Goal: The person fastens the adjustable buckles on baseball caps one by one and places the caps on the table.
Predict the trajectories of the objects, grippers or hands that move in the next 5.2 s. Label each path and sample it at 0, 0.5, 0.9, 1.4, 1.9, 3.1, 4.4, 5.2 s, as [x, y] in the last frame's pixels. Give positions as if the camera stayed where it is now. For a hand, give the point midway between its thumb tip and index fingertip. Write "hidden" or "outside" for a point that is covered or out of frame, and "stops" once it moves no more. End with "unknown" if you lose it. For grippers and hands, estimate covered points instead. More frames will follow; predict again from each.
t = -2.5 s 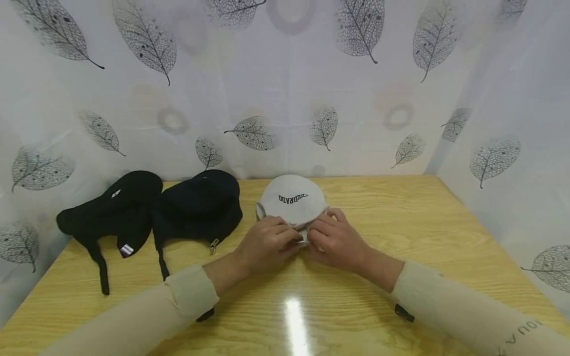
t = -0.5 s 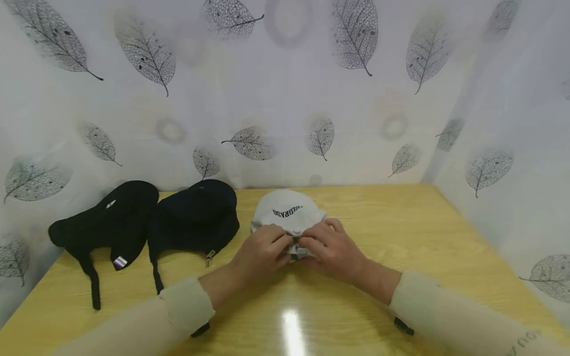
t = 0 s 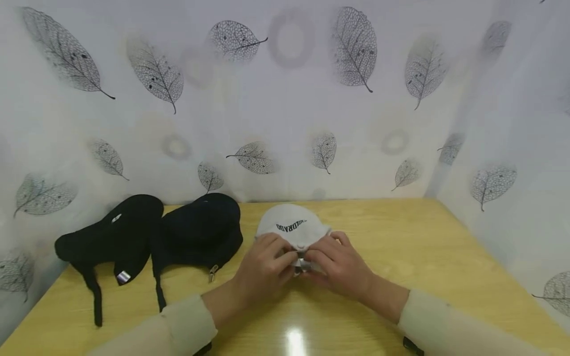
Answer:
white baseball cap with black lettering: [291, 233] [292, 233] [293, 234] [292, 233] [292, 233] [293, 234] [297, 236] [304, 235]
left hand: [294, 261] [295, 258] [296, 261] [297, 261] [297, 260] [300, 270] [257, 257] [221, 257]
right hand: [303, 268] [303, 262] [305, 262] [307, 259] [305, 260] [304, 253] [313, 260] [327, 259]

